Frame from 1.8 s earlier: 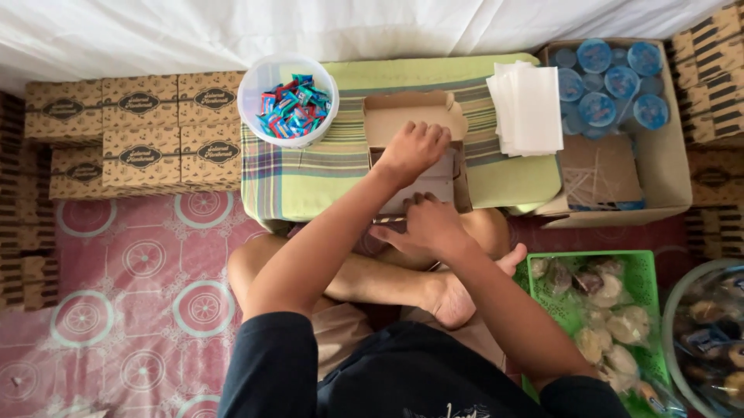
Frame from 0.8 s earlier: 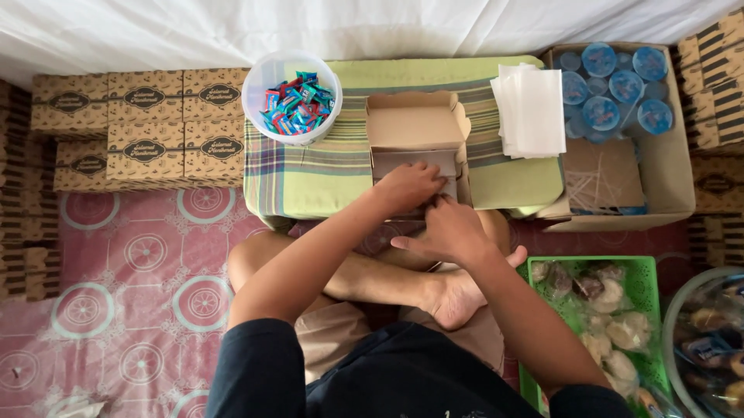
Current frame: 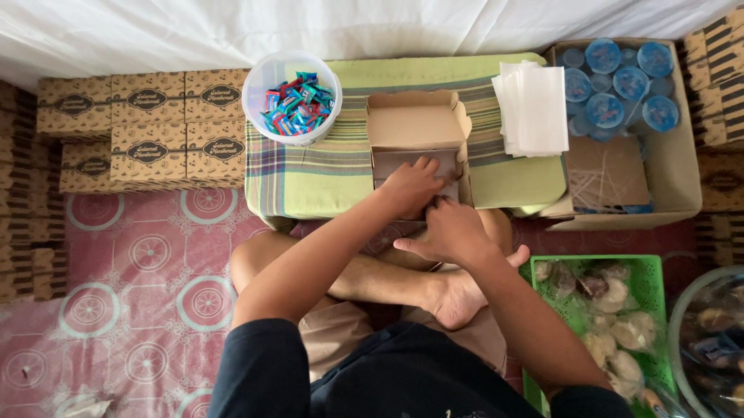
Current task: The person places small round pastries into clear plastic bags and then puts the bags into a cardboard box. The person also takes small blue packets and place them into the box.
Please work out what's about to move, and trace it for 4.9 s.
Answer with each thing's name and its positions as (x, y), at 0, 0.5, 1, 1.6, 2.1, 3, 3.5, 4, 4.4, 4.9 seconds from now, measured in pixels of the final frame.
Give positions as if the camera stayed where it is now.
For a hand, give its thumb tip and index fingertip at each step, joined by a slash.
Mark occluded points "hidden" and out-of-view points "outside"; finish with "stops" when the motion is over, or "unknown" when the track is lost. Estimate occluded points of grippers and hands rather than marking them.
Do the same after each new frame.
left hand: (421, 203)/(447, 174) (413, 206)/(427, 172) (420, 212)/(411, 204) (421, 208)/(413, 205) (417, 202)/(413, 193) (402, 206)/(406, 174) (404, 177)/(404, 164) (390, 138)/(396, 131) (374, 149)/(390, 130) (377, 154)/(398, 125)
right hand: (396, 247)/(434, 215) (418, 219)/(439, 202) (423, 140)/(421, 130) (427, 149)/(424, 134) (428, 154)/(428, 137) (431, 139)/(430, 132) (436, 139)/(433, 135) (443, 143)/(437, 132) (382, 234)/(408, 214) (389, 238)/(406, 206)

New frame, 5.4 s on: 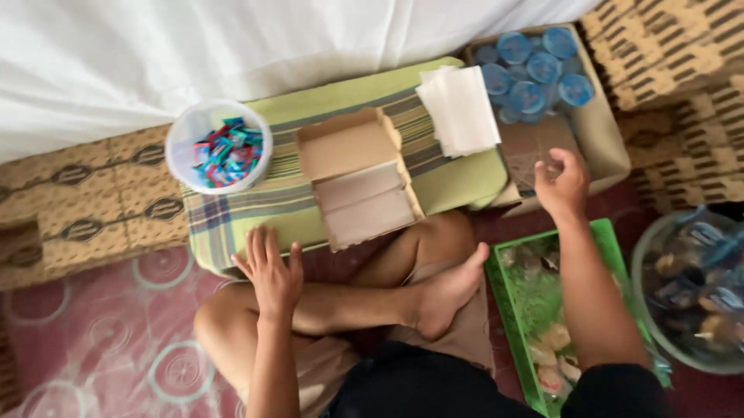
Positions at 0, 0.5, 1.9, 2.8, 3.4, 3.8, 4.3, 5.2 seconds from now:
water cup with blue lid: (525, 99) (525, 99) (388, 257) (350, 204) (343, 217) (345, 217) (342, 221) (345, 215)
left hand: (301, 247)/(273, 229) (307, 258)/(274, 229) (410, 293)/(373, 261) (364, 258)/(296, 196) (366, 255)/(307, 189) (365, 256)/(308, 189) (364, 260)/(306, 190) (281, 232)/(294, 185)
right hand: (537, 167)/(548, 155) (524, 131)/(528, 113) (379, 300)/(383, 258) (339, 206)/(358, 182) (335, 226)/(340, 203) (337, 224)/(344, 197) (344, 232)/(343, 196) (549, 115)/(556, 120)

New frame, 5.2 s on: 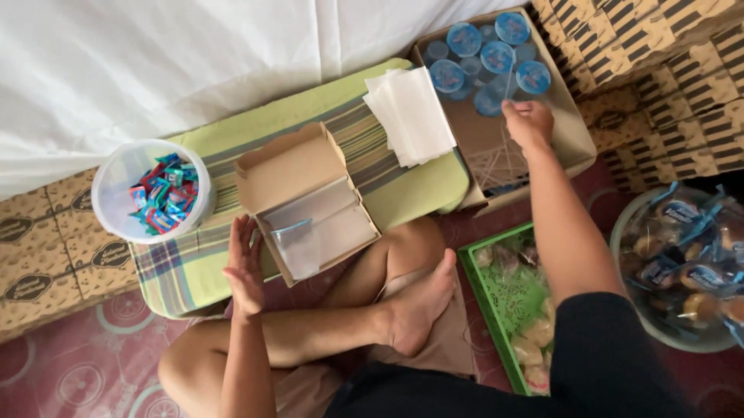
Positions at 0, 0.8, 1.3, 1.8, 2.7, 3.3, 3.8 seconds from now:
thin clear straw: (509, 84) (365, 184) (294, 204) (302, 202) hidden hidden hidden
round yellow pastry in clear bag: hidden hidden hidden hidden hidden (721, 305) (520, 299)
left hand: (223, 274)/(239, 217) (251, 266)/(252, 229) (257, 260)/(260, 230) (264, 261)/(263, 233) (429, 263)/(449, 272) (500, 300)/(517, 267) (397, 334)/(379, 296)
right hand: (506, 103)/(515, 108) (400, 185)/(391, 188) (326, 202)/(330, 203) (332, 197)/(340, 199) (700, 302)/outside (696, 297)/(733, 313) (559, 327)/(510, 262)

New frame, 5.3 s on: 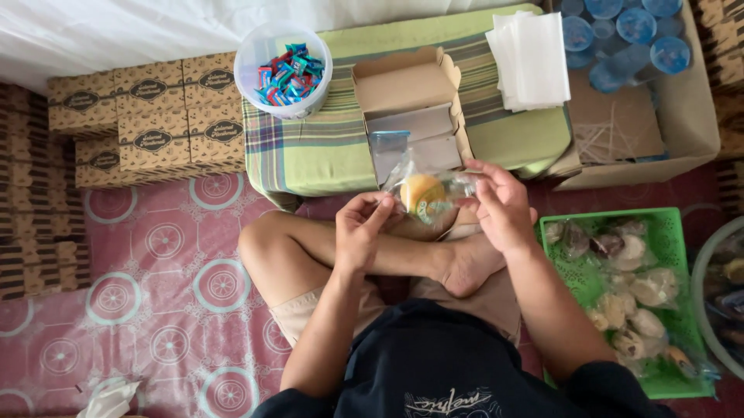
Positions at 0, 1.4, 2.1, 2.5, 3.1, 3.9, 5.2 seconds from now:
round yellow pastry in clear bag: (424, 195) (415, 214) (412, 216) (409, 211) (403, 211) (405, 192) (410, 224)
left hand: (391, 202)/(390, 198) (382, 201)/(381, 198) (379, 203)/(380, 202) (379, 200)/(382, 199) (372, 200)/(370, 199) (379, 217)/(374, 210) (388, 225)/(389, 213)
right hand: (465, 188)/(460, 170) (446, 199)/(445, 194) (458, 193)/(455, 200) (440, 222)/(443, 186) (437, 216)/(446, 194) (443, 208)/(460, 173) (439, 213)/(439, 209)

